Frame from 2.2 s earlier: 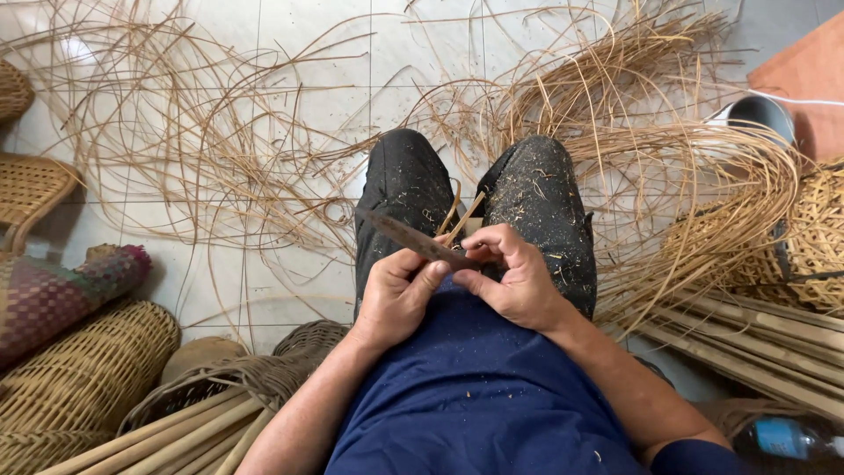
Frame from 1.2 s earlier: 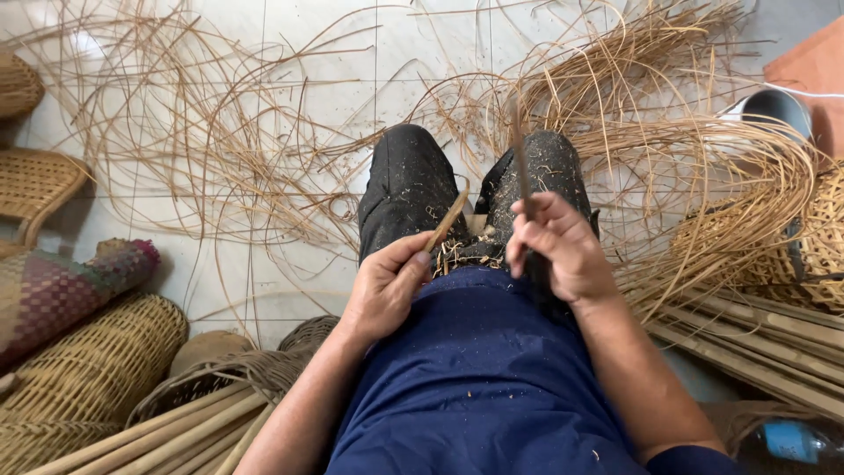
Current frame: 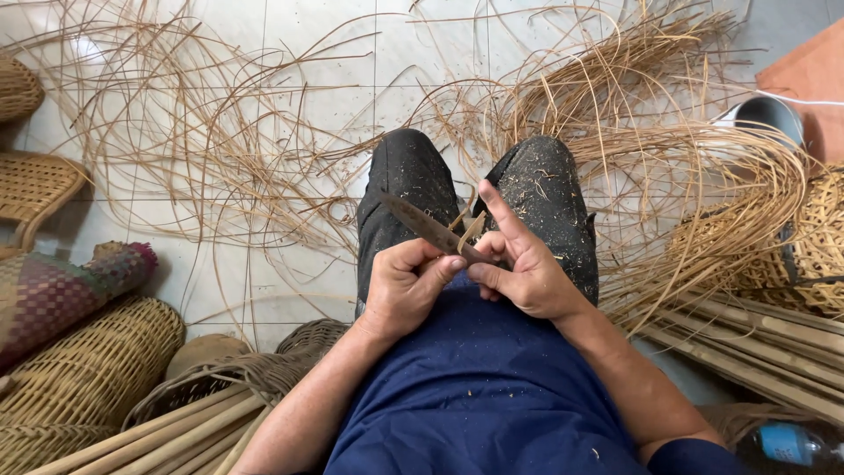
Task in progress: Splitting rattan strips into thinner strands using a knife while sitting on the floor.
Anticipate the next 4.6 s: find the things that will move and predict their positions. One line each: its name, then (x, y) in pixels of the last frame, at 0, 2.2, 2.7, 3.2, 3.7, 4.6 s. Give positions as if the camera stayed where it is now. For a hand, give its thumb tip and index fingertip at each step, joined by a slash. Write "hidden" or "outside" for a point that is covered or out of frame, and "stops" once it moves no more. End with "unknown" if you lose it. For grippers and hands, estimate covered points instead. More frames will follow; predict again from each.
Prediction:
black-handled knife: (446, 239) (626, 89) (414, 272) (495, 187) (624, 126) (558, 222)
long thin rattan strip: (468, 234) (379, 195) (485, 136) (453, 239) (488, 205) (465, 111)
left hand: (461, 261)/(453, 271) (97, 170)/(82, 135) (460, 178)/(490, 171) (417, 203)/(438, 205) (389, 227)/(384, 183) (402, 79)/(424, 44)
right hand: (472, 271)/(480, 188) (600, 114)/(618, 121) (431, 265)/(443, 254) (505, 203)/(507, 202) (594, 148)/(597, 151) (541, 252)/(538, 218)

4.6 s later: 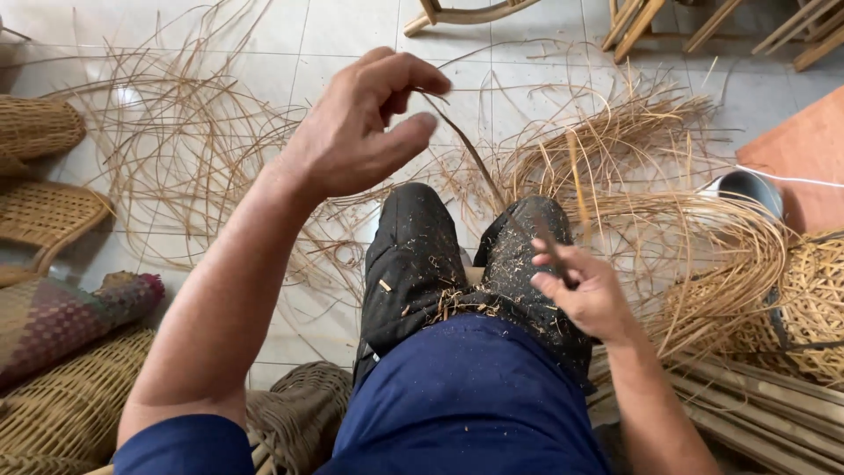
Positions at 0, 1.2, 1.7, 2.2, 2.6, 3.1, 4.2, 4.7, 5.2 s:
black-handled knife: (554, 257) (650, 190) (769, 127) (609, 293) (623, 283) (520, 66) (689, 416) (670, 446) (647, 369)
long thin rattan strip: (472, 152) (575, 156) (537, 207) (447, 287) (446, 288) (166, 147) hidden hidden hidden
long thin rattan strip: hidden hidden hidden hidden hidden hidden (742, 400) (714, 383) (685, 302)
left hand: (420, 123)/(440, 95) (523, 341)/(533, 325) (363, 277)/(361, 267) (366, 293)/(364, 282) (371, 282)/(372, 278) (289, 210)/(286, 213) (508, 204)/(510, 155) (494, 162)/(493, 126) (460, 226)/(454, 208)
right hand: (537, 285)/(535, 252) (638, 126)/(649, 120) (755, 135)/(728, 132) (644, 301)/(615, 299) (660, 282)/(655, 301) (592, 149)/(535, 135) (676, 422)/(671, 398) (675, 414)/(673, 407) (635, 363)/(632, 361)

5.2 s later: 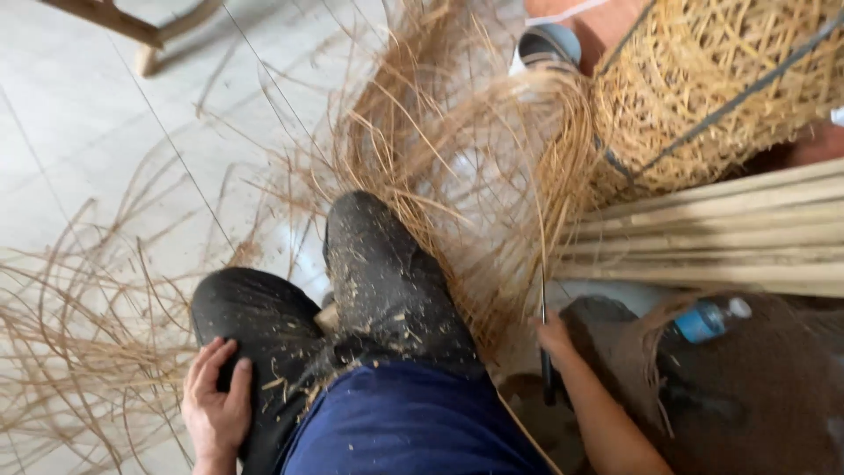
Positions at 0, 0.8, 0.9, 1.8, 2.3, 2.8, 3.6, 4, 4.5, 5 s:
black-handled knife: (545, 317) (456, 313) (408, 326) (482, 382) (474, 328) (518, 329) (526, 274) (655, 241) (488, 274) (694, 250)
long thin rattan strip: (538, 237) (414, 279) (379, 311) (266, 313) (462, 358) (382, 353) (380, 363) (359, 373) (354, 344) (595, 348)
left hand: (246, 363)/(234, 345) (430, 437)/(442, 385) (436, 426)/(453, 400) (314, 324)/(323, 308) (441, 439)/(428, 358) (306, 386)/(334, 363) unknown
right hand: (532, 320)/(532, 316) (442, 375)/(410, 367) (406, 388)/(373, 376) (495, 406)/(476, 370) (460, 365)/(459, 350) (520, 356)/(523, 316) (528, 297)/(529, 289) (631, 225)/(634, 223) (486, 295)/(489, 276) (660, 244)/(673, 238)

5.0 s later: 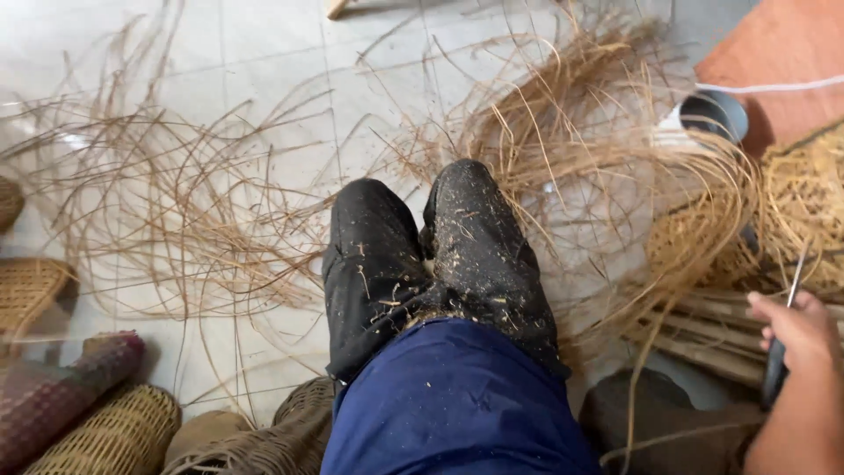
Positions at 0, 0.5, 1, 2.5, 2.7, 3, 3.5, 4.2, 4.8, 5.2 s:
black-handled knife: (789, 310) (564, 289) (491, 205) (663, 160) (654, 172) (556, 243) (479, 237) (570, 176) (593, 171) (509, 230)
long thin rattan strip: (640, 369) (349, 239) (425, 269) (411, 250) (409, 207) (401, 215) (379, 237) (407, 248) (373, 245) (426, 235)
right hand: (755, 293)/(770, 293) (539, 279)/(527, 229) (465, 236)/(452, 228) (617, 158)/(620, 155) (607, 178)/(595, 153) (525, 281)/(492, 265) (465, 292)/(448, 283) (546, 184)/(532, 190) (569, 153)/(561, 148) (465, 224)/(460, 223)

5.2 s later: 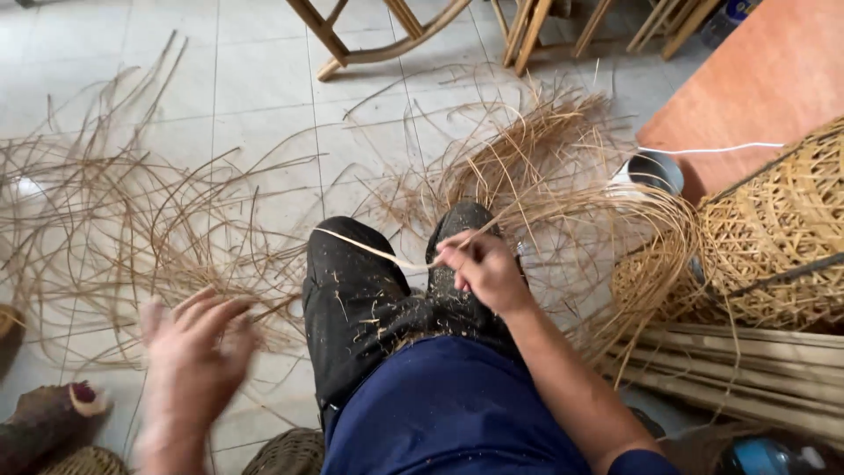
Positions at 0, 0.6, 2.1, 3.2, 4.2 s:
black-handled knife: (485, 257) (548, 220) (429, 267) (494, 274) (482, 288)
long thin rattan strip: (409, 264) (410, 288) (423, 293) stops
left hand: (255, 325)/(246, 306) (285, 367)/(287, 362) (408, 325)/(413, 324) (409, 312)/(419, 309) (409, 315)/(414, 318)
right hand: (445, 253)/(440, 252) (510, 241)/(501, 235) (449, 296)/(429, 268) (482, 253)/(470, 215) (466, 271)/(448, 236)

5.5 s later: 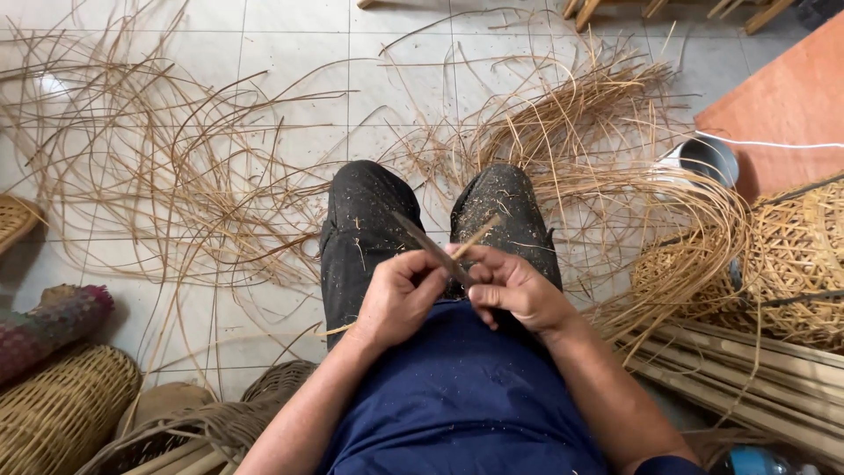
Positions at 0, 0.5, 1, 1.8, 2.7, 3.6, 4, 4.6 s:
black-handled knife: (444, 259) (450, 249) (437, 254) (453, 235) (439, 261) (440, 254) (466, 229) (533, 261)
left hand: (444, 274)/(452, 267) (446, 278)/(457, 272) (461, 275)/(464, 278) (451, 273)/(450, 274) (453, 279)/(459, 270) (444, 270)/(454, 264) (446, 271)/(454, 258) (432, 274)/(445, 269)
right hand: (479, 286)/(460, 239) (476, 278)/(461, 239) (464, 285)/(454, 239) (473, 264)/(476, 219) (464, 289)/(458, 245) (461, 285)/(466, 227) (496, 254)/(490, 234) (517, 256)/(505, 212)

